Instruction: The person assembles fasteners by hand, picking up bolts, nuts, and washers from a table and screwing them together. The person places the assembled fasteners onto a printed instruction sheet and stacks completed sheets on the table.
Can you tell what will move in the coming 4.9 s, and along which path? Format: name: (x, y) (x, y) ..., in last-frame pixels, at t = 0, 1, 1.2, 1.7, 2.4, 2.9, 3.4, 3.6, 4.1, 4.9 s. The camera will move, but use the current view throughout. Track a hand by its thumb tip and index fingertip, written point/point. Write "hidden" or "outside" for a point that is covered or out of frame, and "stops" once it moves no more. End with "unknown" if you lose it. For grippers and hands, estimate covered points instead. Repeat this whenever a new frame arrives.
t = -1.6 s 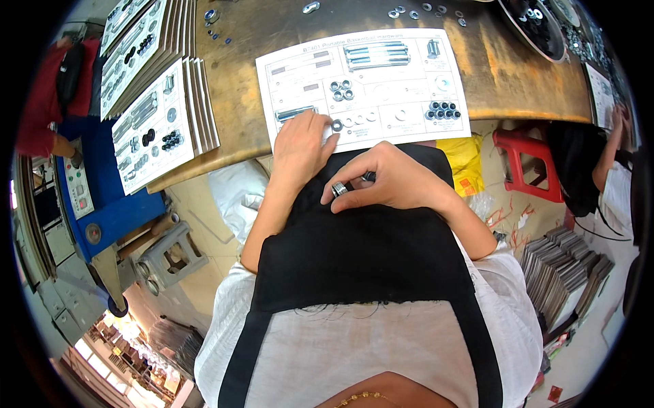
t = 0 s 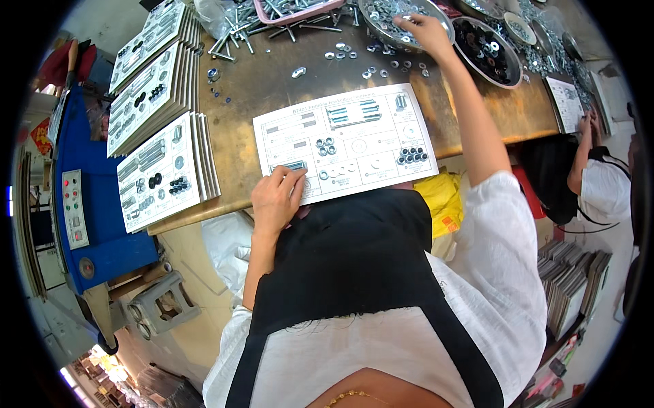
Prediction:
bunch of long bolts: hidden hidden (241, 38) (250, 68) (291, 127) (288, 128) (285, 133) (290, 131) (296, 126) (293, 126)
long silver bolt: hidden (315, 33) (320, 32) (319, 31) (293, 85) (289, 112) (279, 124) (289, 124) stops
left hand: (301, 180)/(303, 175) (234, 56)/(233, 53) (248, 35)/(242, 37) (248, 60)/(245, 66) (286, 138)/(288, 131) (269, 131)/(273, 118) (269, 132)/(270, 118) (275, 139)/(271, 121) (286, 134)/(288, 120) (242, 136)/(244, 125)
right hand: (392, 27)/(401, 26) (333, 35)/(335, 33) (338, 37)/(340, 36) (334, 44)/(342, 43) (320, 86)/(323, 80) (316, 114)/(316, 106) (309, 117)/(306, 111) (317, 110)/(314, 106) (327, 106)/(324, 104) (271, 25)/(277, 23)

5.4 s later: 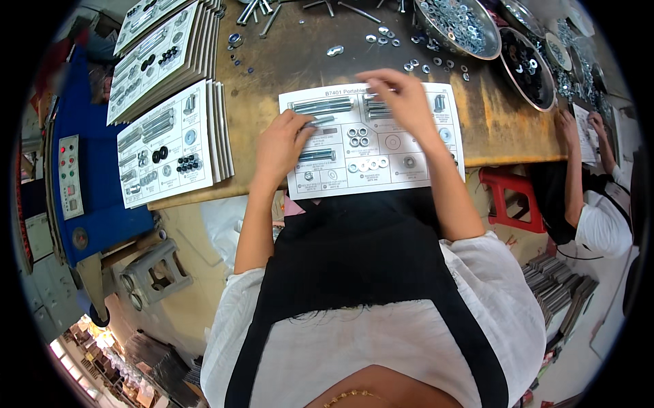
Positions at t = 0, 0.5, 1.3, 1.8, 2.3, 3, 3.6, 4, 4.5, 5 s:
clump of small silver washers: (335, 50) (335, 50) (330, 51) (330, 171) stops
black washers: hidden hidden hidden hidden hidden (498, 45) (509, 45) (388, 115) (354, 199) (347, 192)
left hand: (309, 127)/(309, 119) (311, 136)/(314, 129) (333, 56)/(330, 46) (331, 175)/(331, 161) (330, 182)/(329, 167) (298, 154)/(301, 149) (320, 143)/(323, 137) (393, 130)/(389, 98) (354, 215)/(365, 193) (339, 207)/(341, 181)
right hand: (369, 85)/(359, 78) (433, 94)/(423, 87) (481, 108)/(477, 102) (480, 106)/(476, 100) (492, 105)/(489, 97) (501, 50)/(502, 37) (505, 50)/(509, 44) (391, 127)/(400, 90) (367, 212)/(347, 196) (349, 203)/(335, 182)

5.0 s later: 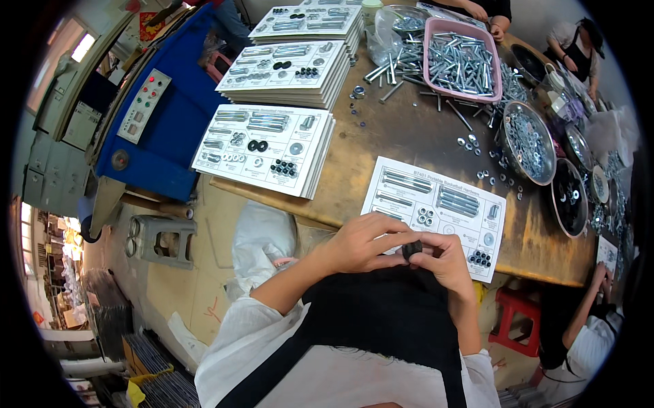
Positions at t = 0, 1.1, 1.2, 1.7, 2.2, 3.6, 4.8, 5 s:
black washers: (412, 250) (388, 269) (393, 267) (442, 250) (427, 244) (444, 227) stops
black washer: hidden (442, 231) (452, 231) (457, 233) stops
left hand: (400, 259)/(416, 237) (434, 237)/(447, 230) (444, 232)/(455, 229) (447, 226)/(458, 214) (417, 250)/(432, 228) (443, 233)/(448, 219) (350, 228)/(355, 209) (356, 227)/(361, 203)
right hand: (409, 259)/(403, 239) (391, 283)/(382, 268) (395, 282)/(386, 267) (436, 261)/(432, 242) (426, 249)/(421, 234) (491, 224)/(484, 223) (499, 217)/(494, 222) (505, 220)/(498, 221)

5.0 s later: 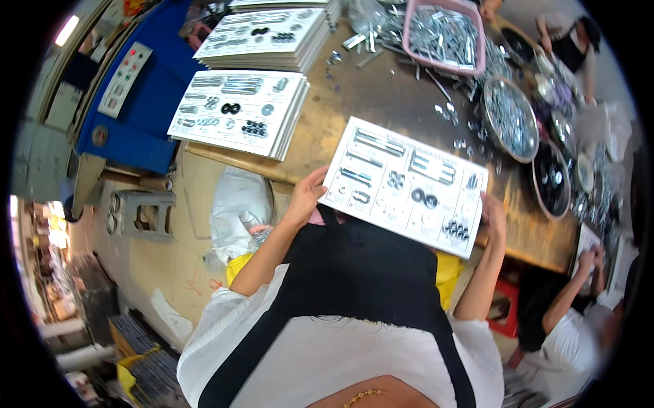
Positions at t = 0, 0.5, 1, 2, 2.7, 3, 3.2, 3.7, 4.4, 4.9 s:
printed hardware sheet: (404, 186) (348, 139) (244, 108) (234, 104) stops
printed hardware sheet: hidden hidden hidden (599, 266) (599, 266) (599, 266) (599, 266) (599, 266) (546, 245) (544, 245)
left hand: (327, 191)/(333, 167) (251, 155)/(255, 129) (173, 117)/(180, 102) (157, 156)/(160, 148) (345, 151)/(364, 156) (361, 154)/(378, 159) (371, 161)/(387, 166) (379, 170)/(394, 176) (392, 184)/(407, 189) (397, 200)/(409, 205)
right hand: (483, 193)/(475, 193) (462, 127)/(456, 132) (312, 91)/(314, 96) (415, 146)/(412, 129) (551, 185)/(549, 184) (546, 170)/(545, 177) (546, 171)/(546, 178) (559, 173)/(559, 172) (548, 279)/(538, 280) (539, 264)/(530, 263)

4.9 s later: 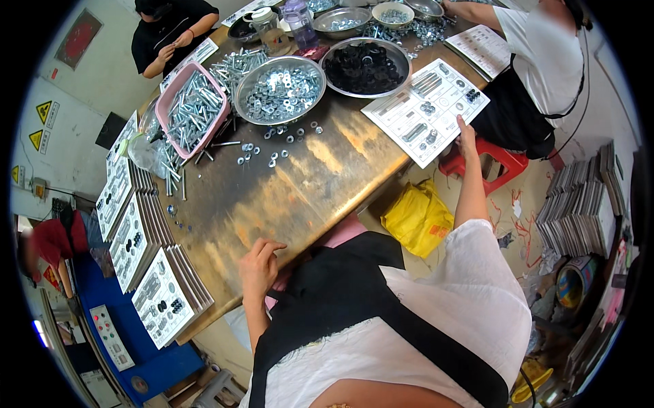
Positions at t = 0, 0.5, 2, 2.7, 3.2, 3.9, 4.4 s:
printed hardware sheet: (425, 111) (367, 170) (274, 233) stops
black washers: hidden hidden (255, 272) (247, 289) (230, 289) (234, 279) (236, 273)
left hand: (273, 255)/(282, 248) (336, 248)/(345, 249) (264, 274)/(254, 271) (252, 291)/(233, 285) (246, 291)/(230, 278) (254, 267)/(238, 256) (248, 275)/(228, 266)
right hand: (457, 114)/(452, 123) (403, 169)/(397, 182) (241, 255)/(227, 255) (249, 289)/(240, 281) (251, 269)/(244, 265) (257, 259)/(248, 250) (307, 110)/(300, 101)

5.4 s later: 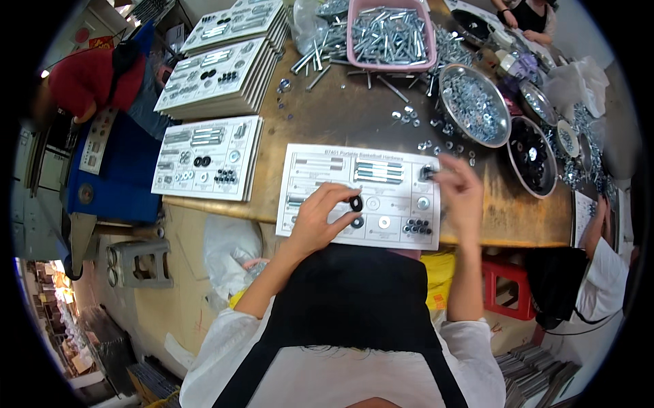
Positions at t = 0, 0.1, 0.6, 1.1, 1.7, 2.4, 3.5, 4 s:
black washers: (356, 203) (360, 201) (336, 211) (342, 220) (342, 219) (342, 220) (371, 201) (371, 201)
black washer: (357, 221) (357, 221) (357, 221) (357, 221) (357, 221) (356, 221) (384, 201) (385, 203)
left hand: (355, 213)/(355, 192) (358, 211)/(360, 189) (337, 221)/(338, 204) (339, 223)/(340, 208) (296, 205)/(295, 193) (342, 227)/(338, 212) (348, 195)/(345, 181) (345, 175)/(345, 167)
right hand: (450, 173)/(452, 155) (389, 194)/(390, 171) (372, 194)/(367, 178) (377, 222)/(373, 216) (386, 216)/(386, 207) (361, 226)/(364, 211) (388, 209)/(386, 194) (429, 192)/(429, 181)

